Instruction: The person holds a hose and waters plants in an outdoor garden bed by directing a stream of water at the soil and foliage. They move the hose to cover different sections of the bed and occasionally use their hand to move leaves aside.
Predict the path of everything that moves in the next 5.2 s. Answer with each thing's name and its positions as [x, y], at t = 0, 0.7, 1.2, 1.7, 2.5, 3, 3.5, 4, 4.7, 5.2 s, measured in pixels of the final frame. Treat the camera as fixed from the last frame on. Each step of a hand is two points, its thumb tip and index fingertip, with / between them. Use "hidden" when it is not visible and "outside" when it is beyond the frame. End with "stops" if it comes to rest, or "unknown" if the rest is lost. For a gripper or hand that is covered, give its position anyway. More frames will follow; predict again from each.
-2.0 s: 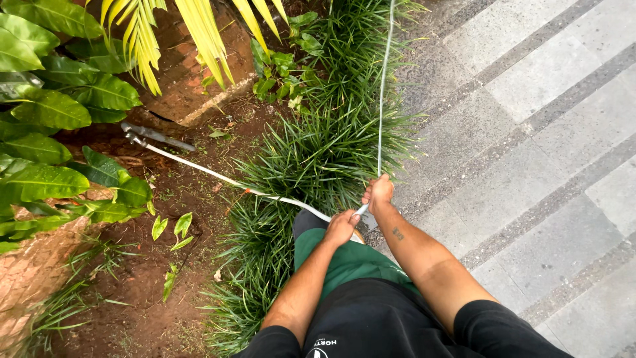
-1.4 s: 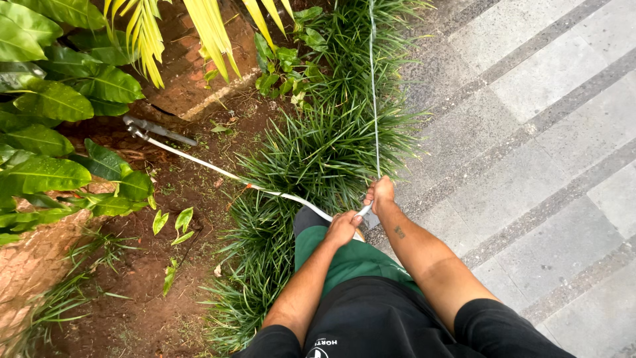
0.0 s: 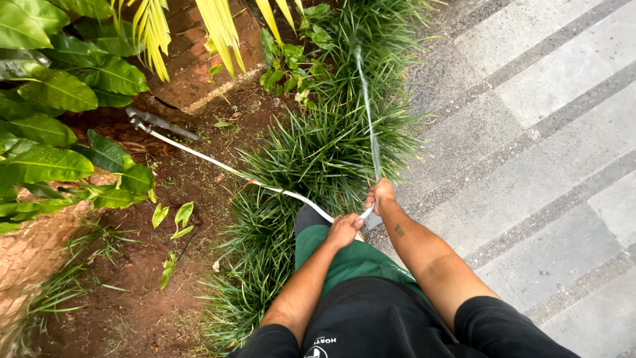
white garden hose with orange tie: [256, 183] [250, 183] [246, 183] [244, 180] [246, 184] [251, 184] [250, 189] [246, 187] [208, 188] [199, 189]
left hand: [362, 220]/[360, 221] [355, 212]/[353, 214] [349, 201]/[346, 205] [348, 200]/[349, 203] [349, 203]/[351, 207] [345, 197]/[348, 203] [351, 201]/[348, 193] [321, 223]/[321, 220] [296, 231]/[297, 211] [288, 234]/[288, 235]
right hand: [379, 182]/[372, 188] [371, 167]/[365, 178] [360, 153]/[351, 167] [350, 152]/[344, 167] [356, 154]/[349, 170] [354, 151]/[346, 168] [367, 145]/[360, 162] [376, 146]/[370, 161] [341, 168]/[327, 182] [329, 190]/[321, 201]

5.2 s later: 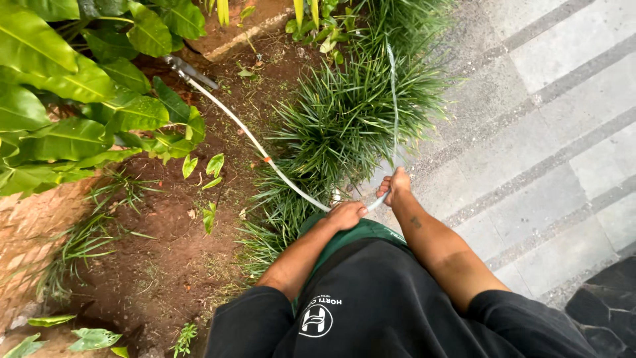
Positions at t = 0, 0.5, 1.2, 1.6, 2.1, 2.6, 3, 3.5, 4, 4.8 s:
left hand: [366, 209]/[362, 210] [365, 191]/[363, 191] [365, 190]/[362, 191] [365, 189]/[364, 188] [366, 182]/[363, 183] [365, 188]/[362, 189] [365, 205]/[360, 207] [364, 212]/[360, 215] [363, 209]/[362, 209] [360, 194]/[358, 193]
right hand: [397, 168]/[390, 178] [403, 143]/[391, 156] [401, 143]/[392, 155] [403, 141]/[394, 156] [400, 132]/[392, 147] [403, 142]/[395, 155] [400, 164]/[392, 173] [392, 165]/[384, 176] [378, 157]/[373, 170] [376, 143]/[372, 158]

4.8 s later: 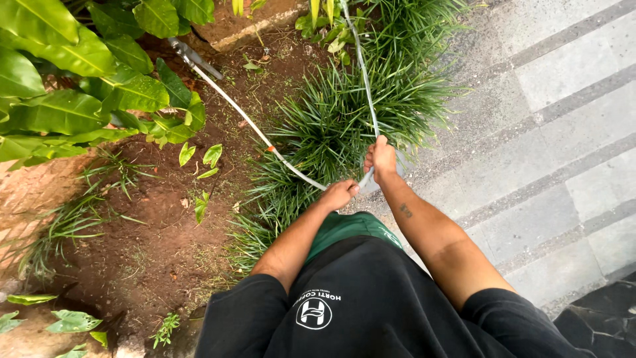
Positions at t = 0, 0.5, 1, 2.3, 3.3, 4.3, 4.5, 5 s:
white garden hose with orange tie: [274, 151] [273, 151] [270, 151] [279, 147] [278, 155] [272, 149] [270, 145] [273, 122]
left hand: [358, 188]/[356, 187] [358, 184]/[357, 183] [356, 185]/[355, 185] [359, 171]/[357, 170] [361, 187]/[361, 183] [358, 182]/[355, 180] [353, 175]/[349, 168] [326, 152]/[323, 147]
right hand: [380, 137]/[374, 152] [383, 133]/[377, 148] [383, 135]/[377, 149] [363, 119]/[359, 135] [360, 145]/[359, 157] [345, 133]/[346, 147] [331, 126]/[335, 143] [297, 95]/[307, 110]

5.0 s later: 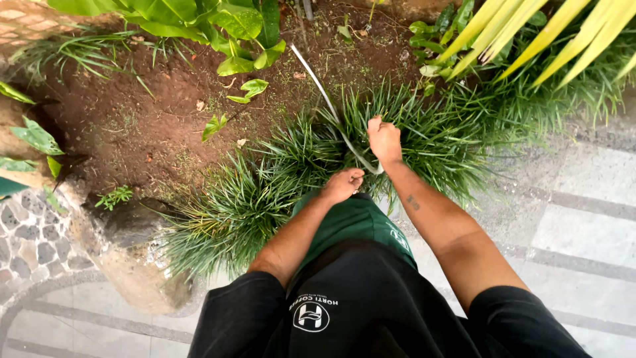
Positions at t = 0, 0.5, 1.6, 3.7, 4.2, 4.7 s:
white garden hose with orange tie: [337, 121] [342, 80] [345, 75] hidden hidden [377, 53]
left hand: [360, 180]/[361, 173] [318, 60]/[313, 56] [372, 149]/[367, 154] [386, 96]/[387, 94] [388, 87]/[388, 83] [382, 93]/[382, 89]
right hand: [377, 116]/[374, 135] [361, 78]/[360, 80] [438, 100]/[442, 98] unknown

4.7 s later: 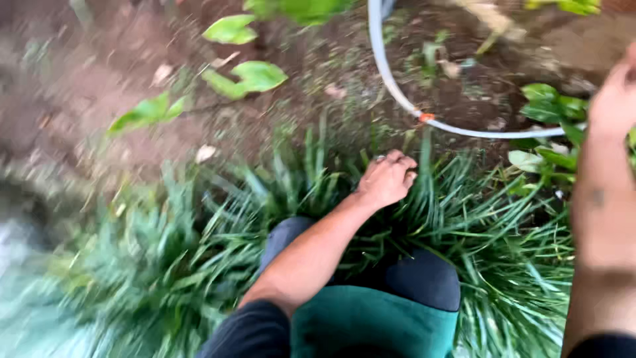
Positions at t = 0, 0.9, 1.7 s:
white garden hose with orange tie: [429, 120] [459, 191] hidden
left hand: [414, 178]/[415, 169] outside outside
right hand: [619, 63]/[615, 61] [388, 313]/[387, 292] outside

